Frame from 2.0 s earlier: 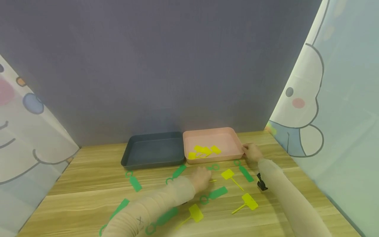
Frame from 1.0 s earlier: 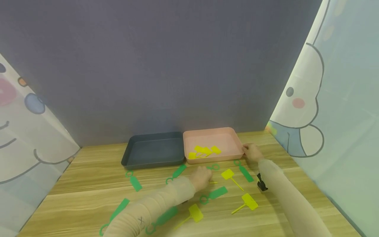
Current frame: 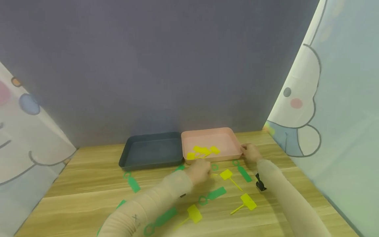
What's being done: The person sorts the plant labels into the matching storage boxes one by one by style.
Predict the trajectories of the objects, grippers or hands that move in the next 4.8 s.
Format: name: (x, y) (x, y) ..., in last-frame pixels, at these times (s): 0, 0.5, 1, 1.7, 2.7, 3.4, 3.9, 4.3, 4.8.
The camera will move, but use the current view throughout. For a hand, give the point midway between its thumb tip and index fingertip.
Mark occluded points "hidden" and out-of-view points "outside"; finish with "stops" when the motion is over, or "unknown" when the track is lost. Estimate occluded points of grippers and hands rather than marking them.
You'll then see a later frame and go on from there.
yellow T-shaped plant label: (212, 174) (212, 156) hidden hidden (196, 148) (191, 147) stops
left hand: (205, 178) (207, 162) (202, 156) (199, 156) (194, 149) (193, 153) (185, 180) (182, 213) (180, 230)

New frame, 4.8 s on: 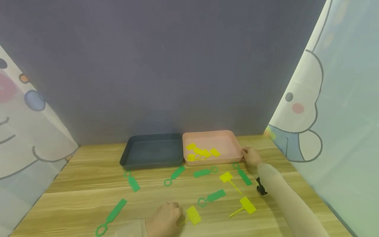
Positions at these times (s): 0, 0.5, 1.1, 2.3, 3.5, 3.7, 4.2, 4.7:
yellow T-shaped plant label: (192, 217) (192, 215) (192, 217) (192, 215) (191, 212) (193, 194) (195, 160) (200, 149)
left hand: (178, 229) (181, 228) (179, 227) (176, 228) (175, 220) (177, 201) (183, 165) (191, 154)

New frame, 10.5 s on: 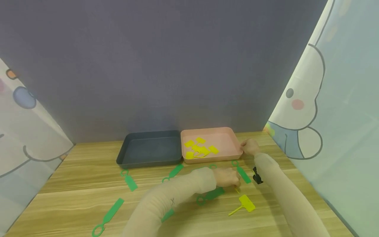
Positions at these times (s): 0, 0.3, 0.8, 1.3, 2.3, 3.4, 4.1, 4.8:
yellow T-shaped plant label: (236, 188) (236, 189) (240, 187) (237, 172) (218, 151) hidden (217, 152) (217, 153)
left hand: (236, 193) (235, 194) (239, 191) (236, 175) (226, 146) (219, 154) stops

